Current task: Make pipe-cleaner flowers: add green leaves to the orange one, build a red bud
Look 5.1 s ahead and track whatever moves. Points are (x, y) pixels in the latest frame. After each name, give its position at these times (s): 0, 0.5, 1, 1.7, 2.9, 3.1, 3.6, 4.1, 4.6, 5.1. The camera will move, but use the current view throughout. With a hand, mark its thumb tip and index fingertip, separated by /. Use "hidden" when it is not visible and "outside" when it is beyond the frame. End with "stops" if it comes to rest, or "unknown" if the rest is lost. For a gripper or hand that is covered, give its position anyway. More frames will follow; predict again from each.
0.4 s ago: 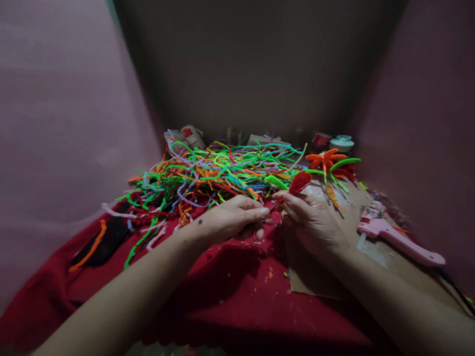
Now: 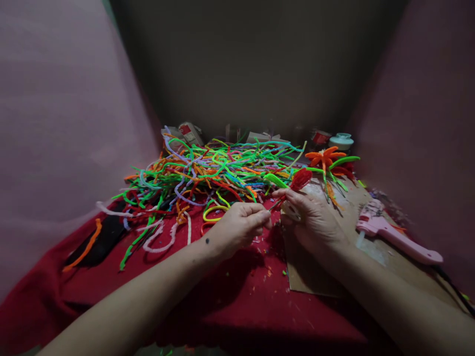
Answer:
red pipe-cleaner bud on a stem: (292, 188) (293, 190) (291, 191) (287, 188) (278, 194) (278, 194) (284, 193) (282, 195) (287, 196) (288, 196)
left hand: (274, 212)/(268, 228) (271, 216)/(268, 221) (273, 208)/(276, 209) (281, 201)/(279, 203) (273, 204)/(273, 213) (271, 205)/(272, 216) (278, 209)/(275, 216) (275, 206)/(272, 216) (276, 208)/(277, 220) (277, 212)/(278, 223)

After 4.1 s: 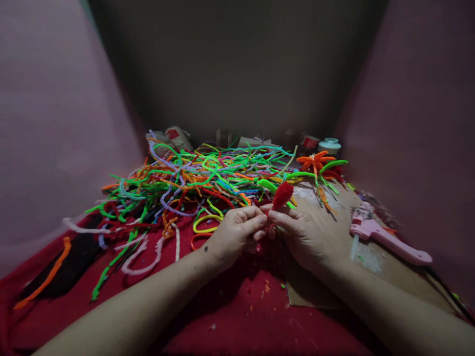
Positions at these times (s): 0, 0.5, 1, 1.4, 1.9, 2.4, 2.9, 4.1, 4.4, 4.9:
red pipe-cleaner bud on a stem: (278, 203) (284, 204) (284, 204) (285, 203) (285, 202) (277, 206) (275, 207) (284, 205) (286, 205) (294, 206)
scissors with yellow and red handles: (209, 228) (209, 228) (209, 228) (209, 228) (209, 228) hidden hidden hidden (245, 234) (269, 236)
left hand: (271, 215)/(268, 226) (272, 218)/(273, 230) (273, 221)/(275, 233) (271, 220)/(275, 229) (274, 222)/(279, 231) (262, 208)/(269, 201) (256, 213)/(271, 204) unknown
right hand: (269, 215)/(263, 211) (271, 216)/(268, 216) (271, 214)/(271, 216) (272, 215)/(268, 216) (273, 214)/(260, 208) (271, 219)/(265, 227) (271, 221)/(268, 232) (277, 215)/(264, 215) (278, 215)/(266, 212) (277, 220)/(267, 211)

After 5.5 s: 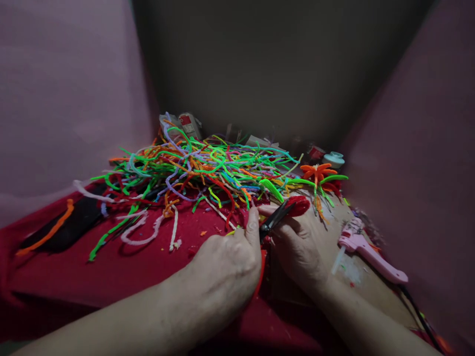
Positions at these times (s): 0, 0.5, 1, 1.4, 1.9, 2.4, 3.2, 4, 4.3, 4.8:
scissors with yellow and red handles: (262, 232) (254, 235) (251, 235) (250, 235) (249, 233) (250, 230) (257, 226) stops
left hand: (236, 252)/(253, 211) (228, 248)/(247, 216) (223, 246)/(247, 215) (220, 247)/(250, 214) (221, 244)/(245, 216) (223, 237)/(243, 210) (225, 238)/(251, 208) (228, 232)/(249, 207) (226, 235)/(248, 211) (225, 242)/(247, 215)
right hand: (271, 219)/(263, 208) (267, 226)/(260, 214) (265, 227)/(258, 213) (265, 227)/(258, 216) (266, 225)/(258, 215) (262, 228)/(253, 227) (264, 227)/(255, 223) (261, 228)/(257, 236) (262, 230)/(252, 233) (261, 230)/(246, 227)

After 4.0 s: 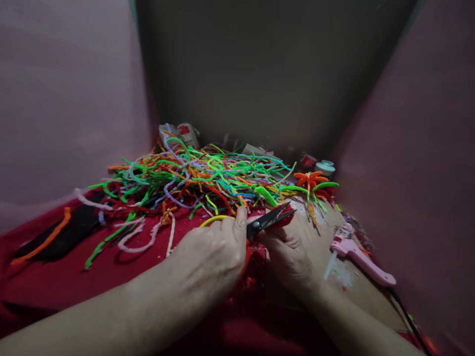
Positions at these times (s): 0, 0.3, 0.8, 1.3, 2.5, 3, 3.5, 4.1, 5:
red pipe-cleaner bud on a stem: (280, 220) (280, 221) (279, 221) (277, 217) (279, 208) (283, 209) (282, 204) (278, 207) (274, 208)
scissors with yellow and red handles: (249, 230) (249, 233) (250, 233) (229, 209) (218, 218) stops
left hand: (224, 238)/(244, 214) (222, 241)/(243, 217) (221, 247)/(243, 221) (211, 219)/(223, 206) (247, 218)/(250, 218) (266, 222)/(271, 223) (271, 214)/(263, 226) (267, 224)/(271, 229) (265, 220)/(260, 230)
right hand: (255, 233)/(250, 241) (256, 235)/(246, 238) (255, 235)/(240, 233) (265, 229)/(257, 230) (270, 216)/(260, 211) (271, 214)/(262, 205) (270, 213)/(263, 202) (264, 216)/(259, 210) (263, 219)/(255, 214)

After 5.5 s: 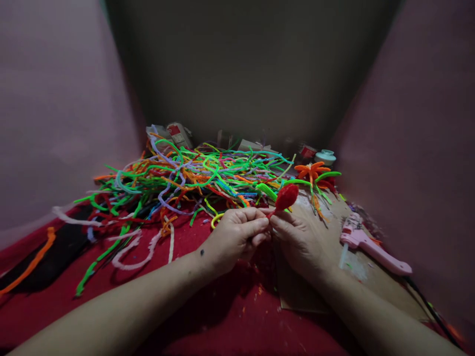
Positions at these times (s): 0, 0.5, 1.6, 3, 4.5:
red pipe-cleaner bud on a stem: (283, 203) (283, 203) (281, 204) (282, 203) (271, 218)
left hand: (273, 219)/(268, 229) (271, 221)/(273, 233) (273, 219)/(269, 237) (270, 216)/(269, 228) (276, 202)/(273, 203)
right hand: (269, 220)/(263, 214) (273, 219)/(269, 213) (271, 219)/(267, 215) (272, 217)/(267, 213) (263, 238)/(261, 241)

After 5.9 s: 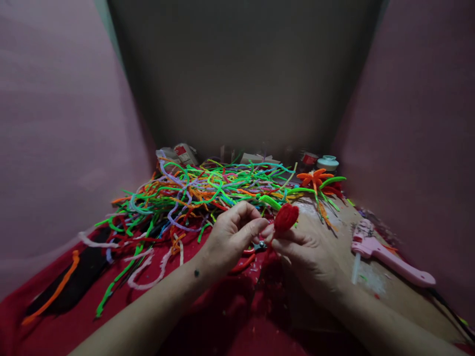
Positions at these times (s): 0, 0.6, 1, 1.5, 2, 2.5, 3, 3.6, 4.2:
red pipe-cleaner bud on a stem: (281, 224) (290, 226) (293, 261) (291, 255) (298, 210) (296, 212) (286, 210) (282, 216) (280, 218)
left hand: (272, 222)/(262, 224) (285, 237)/(279, 217) (319, 279)/(327, 232) (311, 262)/(314, 248) (283, 242)/(281, 238) (281, 230)/(281, 242) (277, 227)/(274, 241) (270, 232)/(274, 246) (275, 244)/(275, 247)
right hand: (272, 241)/(268, 236) (280, 237)/(273, 226) (288, 257)/(276, 262) (279, 254)/(271, 255) (290, 221)/(285, 218) (284, 221)/(283, 219) (279, 225)/(276, 226) (274, 229)/(268, 228) (272, 234)/(266, 231)

